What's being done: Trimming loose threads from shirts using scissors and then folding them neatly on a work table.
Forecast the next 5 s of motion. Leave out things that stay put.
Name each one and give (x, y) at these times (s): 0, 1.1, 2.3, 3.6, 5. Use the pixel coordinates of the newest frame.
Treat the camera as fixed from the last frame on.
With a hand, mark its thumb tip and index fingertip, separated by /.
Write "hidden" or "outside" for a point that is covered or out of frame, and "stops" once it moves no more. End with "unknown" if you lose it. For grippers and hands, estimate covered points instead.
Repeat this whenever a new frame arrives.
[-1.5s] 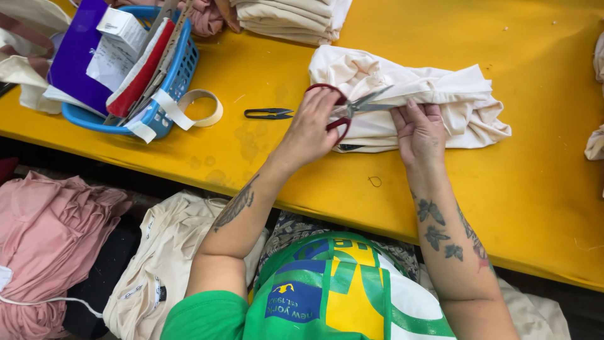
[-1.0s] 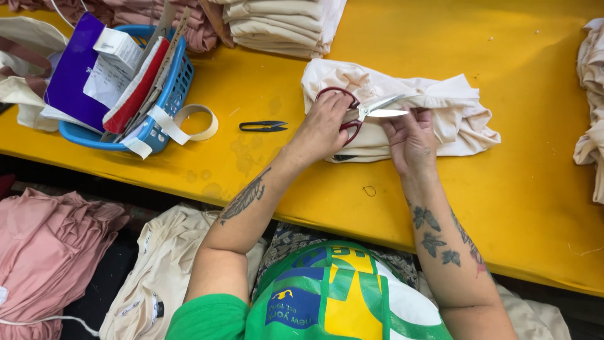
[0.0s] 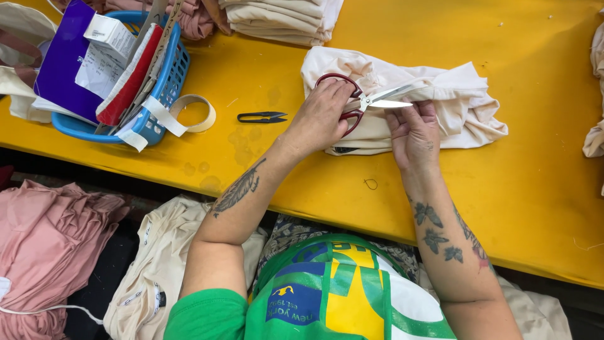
red-handled scissors: (364, 102) (363, 101) (370, 97) (382, 95) (379, 85)
left hand: (342, 120)/(355, 90) (339, 120)/(350, 98) (342, 111)/(358, 88) (353, 107)/(370, 85) (352, 101)/(368, 79)
right hand: (404, 98)/(415, 95) (409, 96)/(412, 95) (420, 94)/(425, 83) (418, 96)/(430, 81) (419, 93)/(425, 81)

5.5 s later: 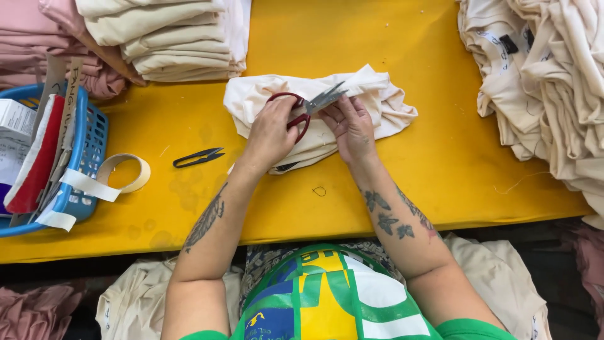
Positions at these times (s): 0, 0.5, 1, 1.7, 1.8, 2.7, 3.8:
red-handled scissors: (309, 108) (300, 113) (307, 107) (310, 104) (310, 104) (268, 130) (282, 125)
left hand: (294, 127)/(298, 99) (289, 130)/(291, 100) (292, 124)/(297, 97) (290, 122)/(298, 96) (290, 123)/(297, 98) (263, 149)/(264, 126) (265, 145)/(271, 115)
right hand: (341, 95)/(341, 94) (349, 93)/(351, 91) (347, 93)/(351, 92) (345, 90)/(350, 90) (345, 91)/(350, 90) (332, 100)/(336, 104) (314, 113)/(326, 98)

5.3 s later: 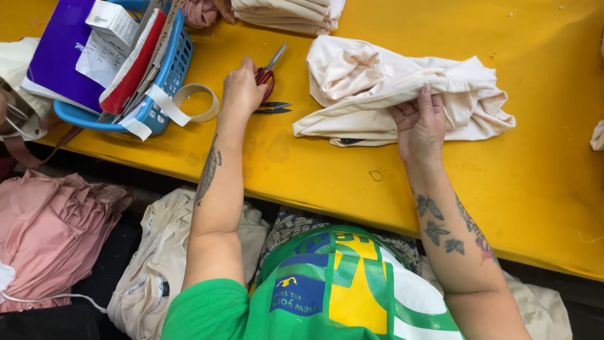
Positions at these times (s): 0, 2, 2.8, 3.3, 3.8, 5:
red-handled scissors: (267, 71) (220, 90) stops
cream T-shirt: (401, 93) (418, 69) (408, 79) (399, 78) (405, 79) (401, 86)
left hand: (267, 83)/(254, 71) (296, 31)/(294, 19) (237, 43)/(246, 20) (240, 41)/(243, 20) (234, 41)/(245, 20) (278, 53)/(292, 63)
right hand: (427, 87)/(420, 80) outside/(597, 39) (567, 78)/(568, 82) (572, 74)/(561, 83) (580, 76)/(568, 79) (594, 86)/(568, 77)

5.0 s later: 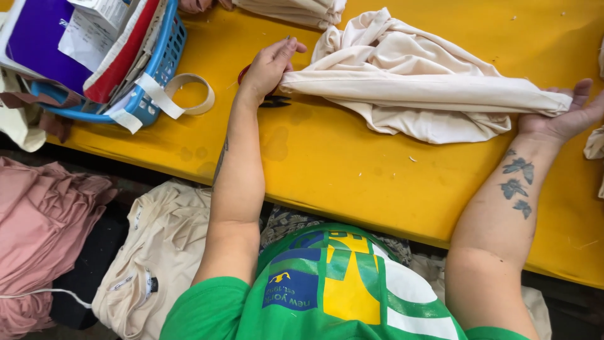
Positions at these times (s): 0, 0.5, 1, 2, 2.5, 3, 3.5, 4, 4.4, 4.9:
cream T-shirt: (413, 83) (420, 83) (424, 91) (433, 88) (447, 61) (406, 146) (384, 149) (377, 152) stops
left hand: (293, 41)/(306, 53) (305, 54)/(312, 57) (319, 94)/(330, 78) (325, 130)/(328, 116) outside (324, 88)/(332, 78) (373, 75)/(369, 54) (353, 77)/(352, 60) (345, 85)/(352, 66) (348, 80)/(348, 53)
right hand: outside/(584, 82) (597, 95)/(586, 90) (597, 98)/(586, 98) (543, 136)/(553, 138) unknown

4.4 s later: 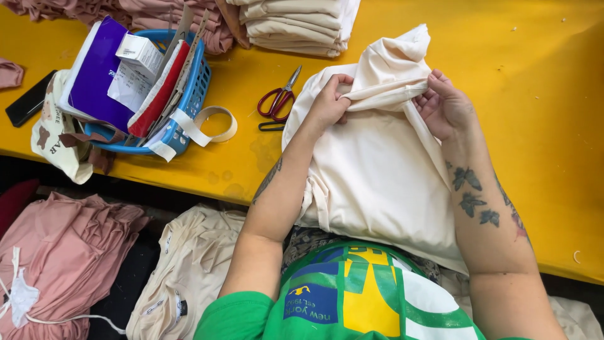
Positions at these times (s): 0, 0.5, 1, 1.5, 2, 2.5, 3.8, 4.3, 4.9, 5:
red-handled scissors: (285, 92) (285, 92) (285, 83) (334, 101) (353, 110) (353, 110) (273, 80) stops
cream T-shirt: (377, 156) (379, 158) (371, 154) (381, 156) (382, 156) (379, 155) (389, 134) (399, 151) (371, 174) (371, 172)
left hand: (346, 100)/(351, 82) (347, 94)/(346, 70) (285, 92)/(272, 84) (327, 120)/(327, 96) (333, 111)/(342, 101) (331, 116)/(343, 108) (316, 86)/(305, 81) (355, 100)/(353, 87) (290, 105)/(317, 113) (258, 124)/(291, 131)
right hand: (428, 75)/(434, 72) (414, 92)/(418, 81) (404, 99)/(419, 84) (405, 96)/(415, 82) (408, 93)/(416, 79) (407, 94)/(416, 78) (512, 49)/(512, 55) (379, 106)/(386, 97) (370, 109)/(382, 99) (368, 112)/(380, 101)

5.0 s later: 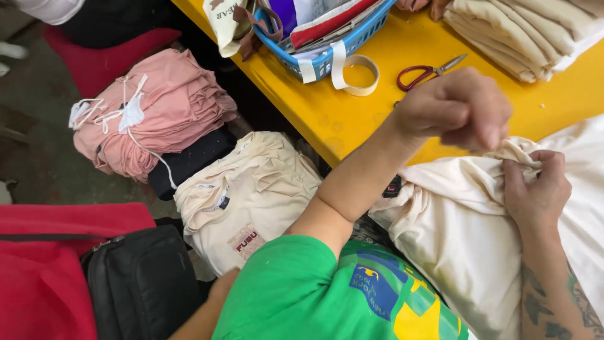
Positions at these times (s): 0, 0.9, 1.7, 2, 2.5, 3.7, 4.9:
cream T-shirt: (477, 222) (497, 221) (556, 224) (550, 223) (555, 219) (581, 226) (581, 228)
black thread snips: (418, 107) (418, 107) (418, 107) (418, 107) (418, 107) (574, 118) (557, 136)
left hand: (463, 114)/(490, 143) (377, 311)/(441, 335) (563, 132)/(535, 116) (532, 79)/(539, 73) (538, 133)/(549, 127) (548, 136)/(577, 115) (540, 149)/(551, 131)
right hand: (511, 162)/(534, 161) (514, 161)/(535, 155) (595, 152)/(602, 167) (570, 150)/(594, 145) outside (581, 145)/(583, 140) (570, 147)/(574, 142)

